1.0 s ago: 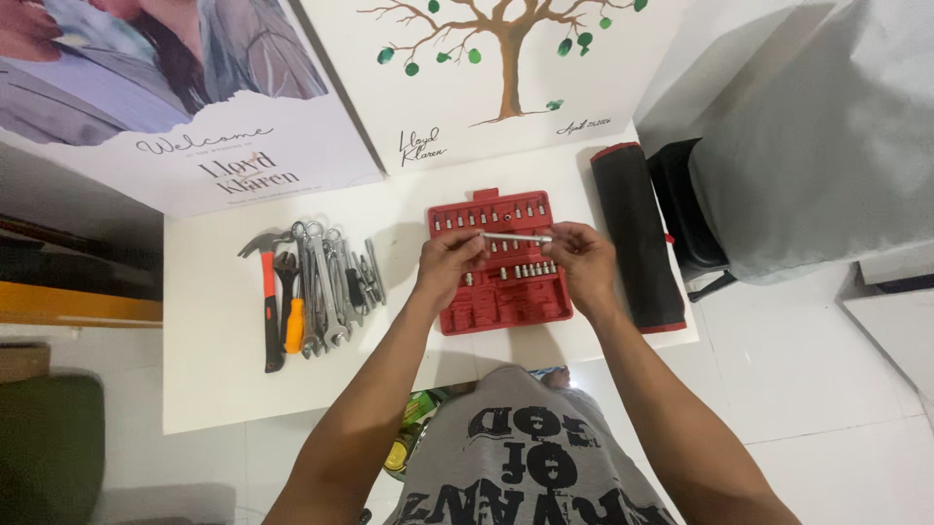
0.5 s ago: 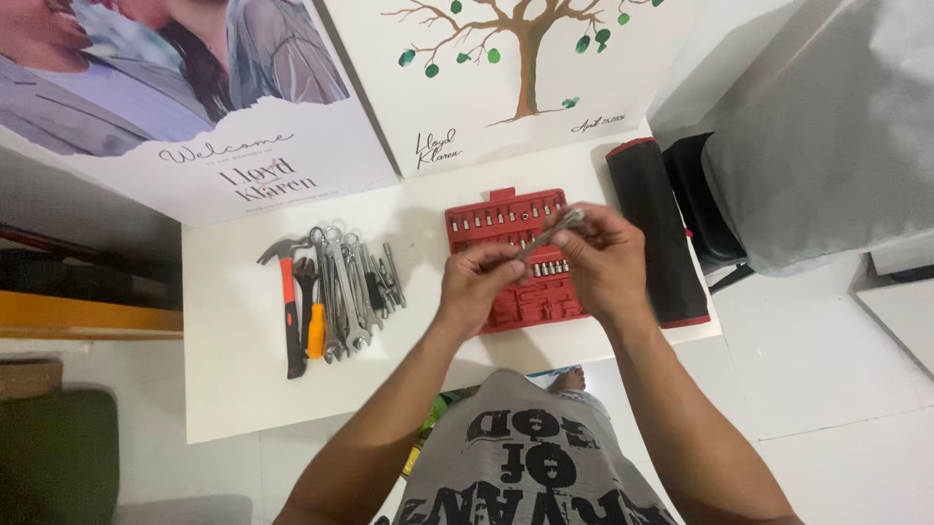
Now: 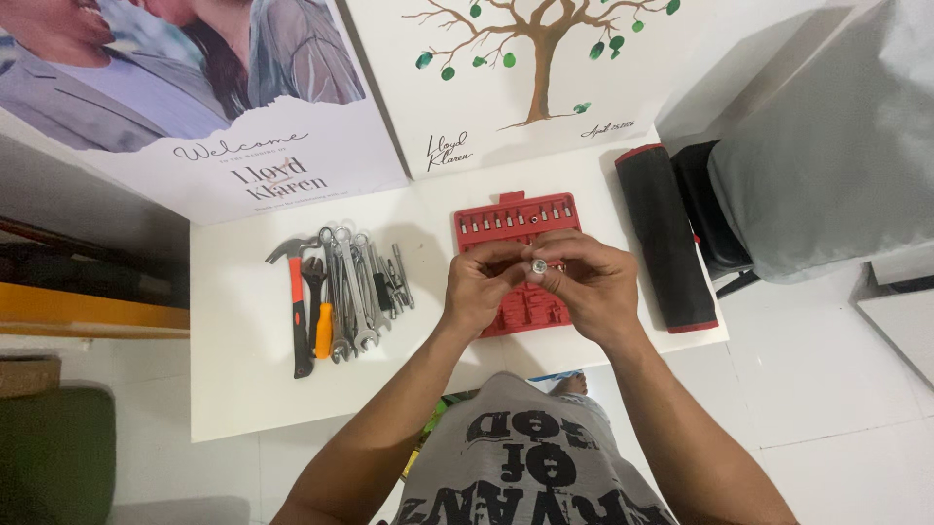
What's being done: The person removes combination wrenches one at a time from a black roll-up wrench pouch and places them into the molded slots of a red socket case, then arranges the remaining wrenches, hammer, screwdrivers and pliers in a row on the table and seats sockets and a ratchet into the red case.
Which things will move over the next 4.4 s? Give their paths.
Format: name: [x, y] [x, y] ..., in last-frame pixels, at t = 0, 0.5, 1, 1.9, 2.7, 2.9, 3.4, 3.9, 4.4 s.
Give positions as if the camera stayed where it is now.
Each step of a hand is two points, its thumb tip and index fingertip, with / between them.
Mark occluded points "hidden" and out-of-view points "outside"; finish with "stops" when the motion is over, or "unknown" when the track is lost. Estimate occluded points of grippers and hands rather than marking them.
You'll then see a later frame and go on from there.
silver socket extension bar: [537, 267] [506, 247] [501, 271] [483, 294] hidden hidden hidden hidden hidden
silver universal joint socket: [497, 282] [497, 282] [497, 282] [497, 282] [497, 282] [497, 282] [497, 282] [510, 274] [525, 266]
left hand: [528, 268]/[530, 249] [482, 257]/[478, 239] [504, 282]/[502, 261] [484, 311]/[480, 295] [396, 245]/[386, 256] [395, 247]/[383, 251] [397, 244]/[394, 249] [498, 283]/[491, 286] [528, 272]/[521, 267]
right hand: [533, 276]/[536, 259] [544, 249]/[546, 227] [503, 277]/[497, 262] [492, 282]/[493, 276] [577, 308]/[581, 303] [579, 308]/[582, 301] [576, 302]/[578, 296] [562, 309]/[562, 303] [559, 290]/[557, 283]

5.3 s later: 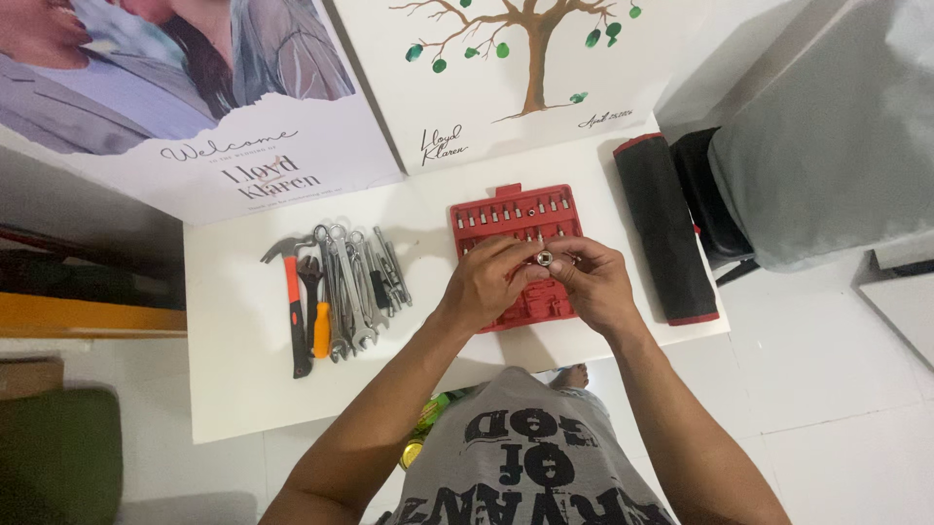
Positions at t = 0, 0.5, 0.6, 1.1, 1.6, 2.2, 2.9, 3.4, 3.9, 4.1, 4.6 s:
silver universal joint socket: [544, 258] [531, 258] [529, 262] [487, 274] hidden hidden hidden hidden hidden hidden hidden
small silver socket: [531, 269] [531, 269] [531, 269] [531, 269] [531, 269] [531, 269] [538, 262] [544, 255] [513, 256] stops
left hand: [544, 273]/[541, 243] [527, 272]/[525, 251] [525, 274]/[524, 254] [493, 285]/[488, 267] [386, 285]/[376, 287] [452, 269]/[452, 257] [531, 265]/[521, 274] [545, 260]/[541, 248] [508, 269]/[508, 253] stops
right hand: [551, 264]/[547, 249] [542, 269]/[543, 246] [538, 272]/[538, 252] [516, 274]/[510, 272] [544, 292]/[543, 297] [568, 302]/[566, 305] [585, 307]/[581, 309] [556, 262]/[549, 252] [524, 264]/[520, 247] [517, 267]/[514, 250] [515, 271]/[512, 257]

